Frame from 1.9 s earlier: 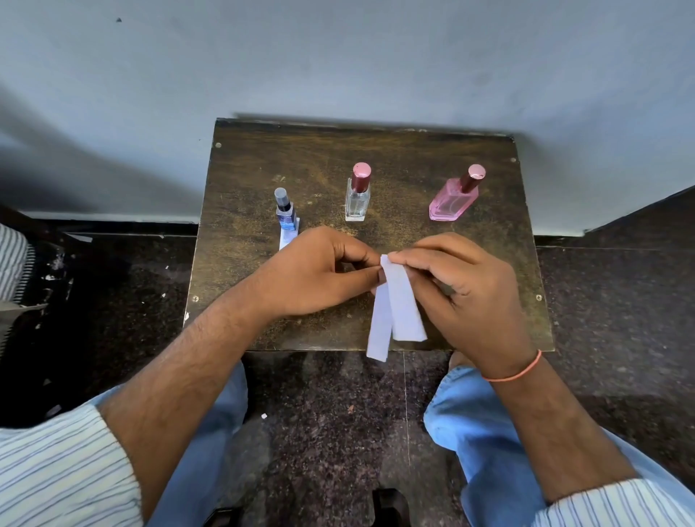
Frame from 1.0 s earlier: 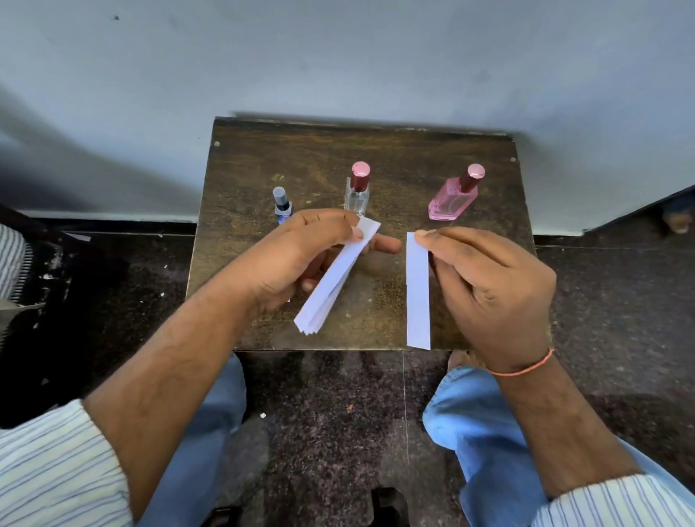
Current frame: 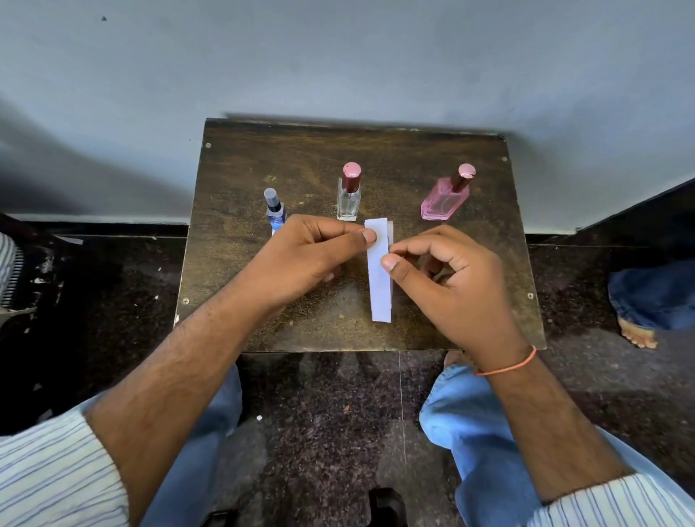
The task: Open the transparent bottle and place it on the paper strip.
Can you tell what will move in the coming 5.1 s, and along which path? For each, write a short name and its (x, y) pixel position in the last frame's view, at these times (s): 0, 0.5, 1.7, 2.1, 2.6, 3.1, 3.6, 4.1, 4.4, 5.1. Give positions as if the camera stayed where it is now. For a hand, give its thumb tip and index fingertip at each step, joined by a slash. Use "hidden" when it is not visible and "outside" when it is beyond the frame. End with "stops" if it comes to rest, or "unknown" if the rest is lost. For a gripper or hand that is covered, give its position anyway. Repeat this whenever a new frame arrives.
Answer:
clear glass perfume bottle: (347, 202) (347, 202) (347, 202) (347, 202) (346, 201) (346, 199) (367, 266) (395, 280) (412, 268) (405, 263)
metallic pink bottle cap: (351, 176) (351, 176) (351, 176) (351, 176) (351, 177) (350, 178) (365, 225) (361, 205) (366, 283) (351, 285)
stack of white paper strips: (379, 272) (429, 269) (506, 271) stops
white paper strip: (391, 239) (374, 278) (355, 301) (342, 308) (321, 287) (309, 263) (315, 240) (326, 225) (346, 275) (331, 249)
left hand: (368, 236)/(381, 240) (370, 249)/(377, 244) (366, 277)/(364, 257) (351, 288)/(350, 258) (339, 260)/(357, 259) (339, 244)/(344, 249) (347, 233)/(361, 222) (360, 220)/(365, 227) (368, 295)/(352, 301) (358, 264)/(351, 269)
right hand: (391, 262)/(394, 255) (437, 255)/(439, 256) (401, 210)/(400, 186) (352, 212)/(366, 159) (352, 213)/(361, 175) (342, 208)/(347, 188) (364, 264)/(364, 237) (390, 283)/(385, 259) (403, 277)/(411, 247) (397, 267)/(402, 243)

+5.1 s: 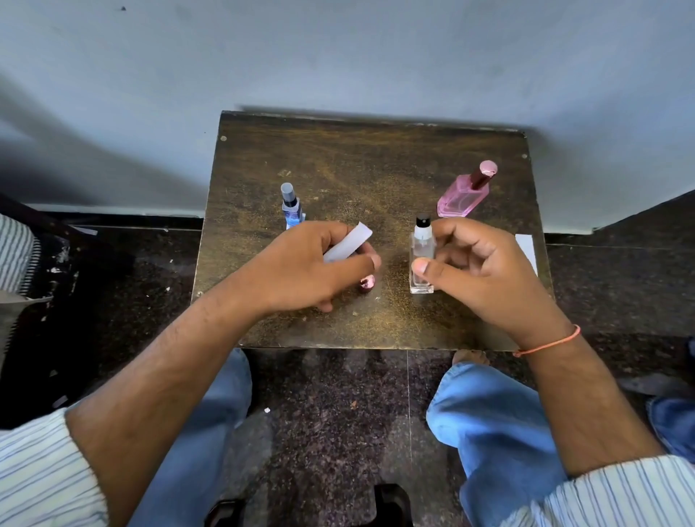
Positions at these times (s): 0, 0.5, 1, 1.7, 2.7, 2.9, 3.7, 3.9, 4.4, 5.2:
clear glass perfume bottle: (422, 262) (431, 244) (429, 227) (433, 248) hidden hidden hidden hidden (437, 237) (439, 244)
white paper strip: (346, 246) (342, 234) (341, 235) (363, 241) (370, 252) (370, 251) (369, 251) (369, 251) (366, 235) (387, 255)
left hand: (374, 262)/(366, 266) (350, 218)/(377, 213) (351, 213)/(369, 221) (371, 224)/(390, 224) (376, 233)/(393, 242) (375, 232)/(393, 241) (375, 233)/(392, 241) (375, 234)/(392, 242) (370, 219)/(388, 231) (355, 299)/(372, 260)
right hand: (414, 265)/(420, 241) (417, 241)/(403, 223) (405, 234)/(409, 209) (437, 190)/(412, 249) (435, 205)/(443, 259) (438, 196)/(445, 256) (444, 201)/(447, 257) (440, 195)/(444, 253) (389, 236)/(397, 246) (395, 250)/(403, 258)

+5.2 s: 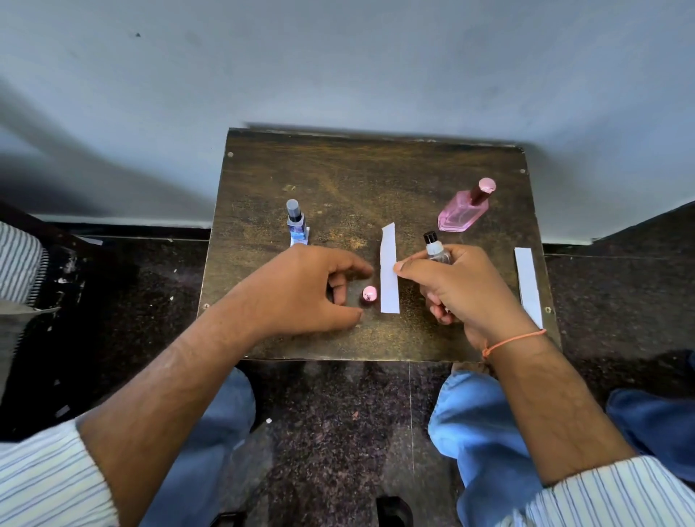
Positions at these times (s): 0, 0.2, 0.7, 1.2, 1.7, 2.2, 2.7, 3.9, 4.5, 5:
clear glass perfume bottle: (440, 259) (435, 263) (421, 261) (417, 261) (409, 268) (406, 271) (403, 266) (387, 222) (382, 227) (380, 228)
metallic pink bottle cap: (368, 296) (370, 294) (360, 280) (360, 274) (371, 231) (386, 251) (381, 238) (393, 205) stops
white paper strip: (389, 268) (386, 273) (377, 272) (375, 272) (375, 299) (375, 299) (375, 299) (373, 272) stops
left hand: (358, 312)/(374, 273) (372, 308)/(381, 283) (362, 291)/(365, 280) (361, 286)/(363, 274) (368, 244)/(369, 237) (382, 264)/(383, 253) (375, 254)/(384, 242) (368, 287)/(378, 258) (366, 281)/(380, 262) (365, 279)/(378, 261)
right hand: (397, 263)/(405, 271) (394, 268)/(403, 275) (385, 268)/(401, 278) (382, 267)/(395, 278) (375, 272)/(399, 271) (374, 275)/(389, 268) (364, 277)/(377, 252) (387, 233)/(391, 201) (385, 234)/(390, 205) (383, 237)/(389, 205)

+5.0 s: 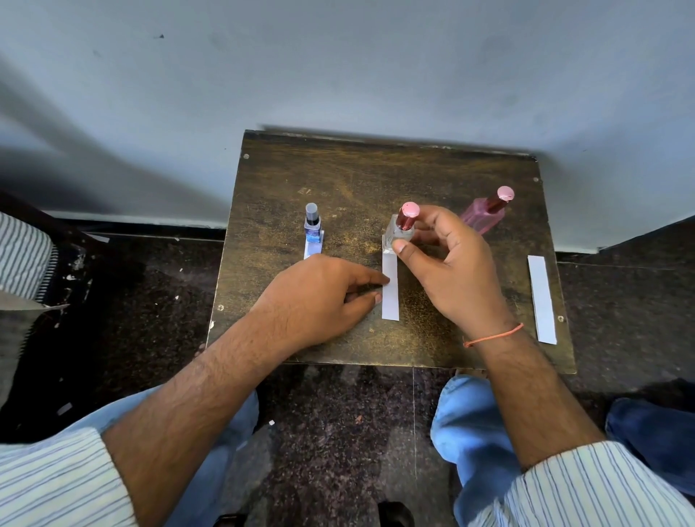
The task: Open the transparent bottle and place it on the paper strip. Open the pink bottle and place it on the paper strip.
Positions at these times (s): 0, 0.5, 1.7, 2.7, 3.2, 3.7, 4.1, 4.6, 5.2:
stack of white paper strips: (542, 299) (542, 299) (542, 299) (481, 299) (424, 311) (446, 274) (426, 279) (424, 277) (420, 274)
white paper strip: (390, 281) (390, 282) (429, 313) stops
white paper strip: hidden hidden hidden hidden (460, 305) (454, 321) (453, 328) (462, 346) (480, 377)
left hand: (380, 284)/(393, 266) (380, 285)/(394, 268) (428, 302)/(435, 292) (435, 294)/(442, 287) (419, 293)/(415, 299) (422, 282)/(437, 264) (420, 282)/(434, 267) (419, 283)/(432, 272) (412, 256)/(409, 279)
right hand: (398, 243)/(405, 211) (396, 244)/(402, 213) (491, 270)/(507, 266) (471, 282)/(472, 287) (451, 286)/(445, 299) (447, 306)/(437, 317) (439, 297)/(431, 310) (443, 316)/(439, 325) (444, 337)/(448, 346)

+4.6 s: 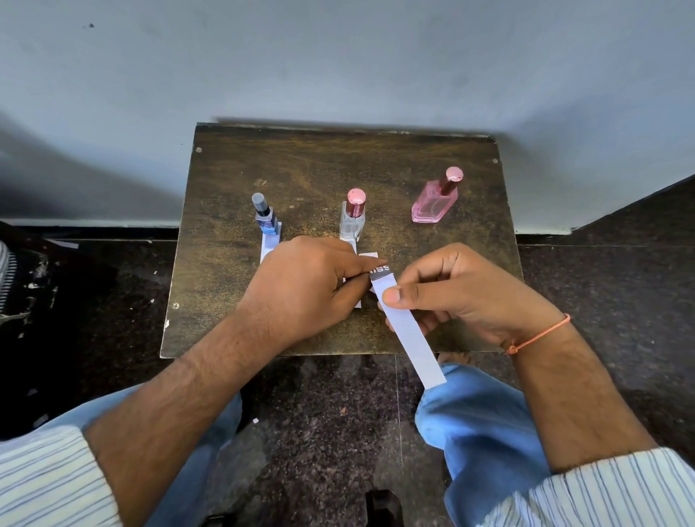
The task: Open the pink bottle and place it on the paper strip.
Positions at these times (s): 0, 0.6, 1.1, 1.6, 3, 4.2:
stack of white paper strips: (368, 261) (361, 257) (368, 286) (380, 295) (494, 274) (499, 307)
white paper strip: (408, 328) (423, 358) (415, 280) (399, 291) (379, 294) (377, 299)
left hand: (369, 269)/(385, 257) (361, 241)/(360, 265) (366, 259)/(376, 262) (377, 274)/(368, 297) (375, 298)/(346, 285) (373, 286)/(386, 282)
right hand: (389, 299)/(387, 308) (387, 320)/(393, 328) (421, 260)/(409, 259) (394, 267)/(388, 240) (497, 241)/(500, 246) (435, 212)/(446, 171)

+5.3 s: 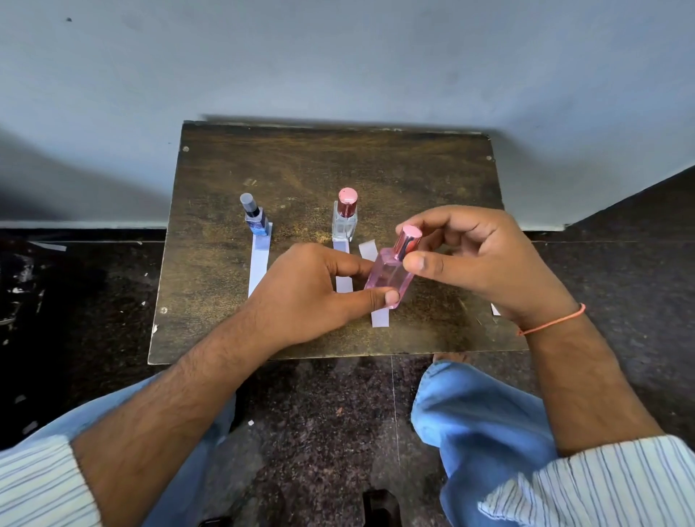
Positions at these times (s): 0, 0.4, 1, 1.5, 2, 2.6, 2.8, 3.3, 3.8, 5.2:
pink glass perfume bottle: (389, 277) (395, 291) (388, 290) (380, 279) (401, 272) (459, 231) (450, 238) (446, 271) (437, 247) hidden
metallic pink bottle cap: (406, 242) (427, 224) (428, 203) (421, 206) stops
white paper strip: (377, 310) (378, 324) (371, 265) (360, 256) (395, 312) (380, 295) (379, 298) (375, 297) (379, 291) (375, 287)
left hand: (397, 292)/(399, 275) (396, 310)/(398, 295) (392, 309)/(395, 292) (385, 299)/(389, 275) (392, 290)/(396, 277) (385, 297)/(363, 273) (385, 300)/(362, 273) (386, 297)/(364, 243) (383, 290)/(376, 279) (375, 277)/(374, 286)
right hand: (407, 266)/(405, 233) (433, 237)/(429, 219) (422, 211)/(427, 200) (430, 215)/(432, 188) (402, 276)/(408, 260) (430, 210)/(433, 207) (459, 176)/(420, 230) (414, 200)/(413, 246) (386, 259)/(396, 261) (414, 211)/(419, 239)

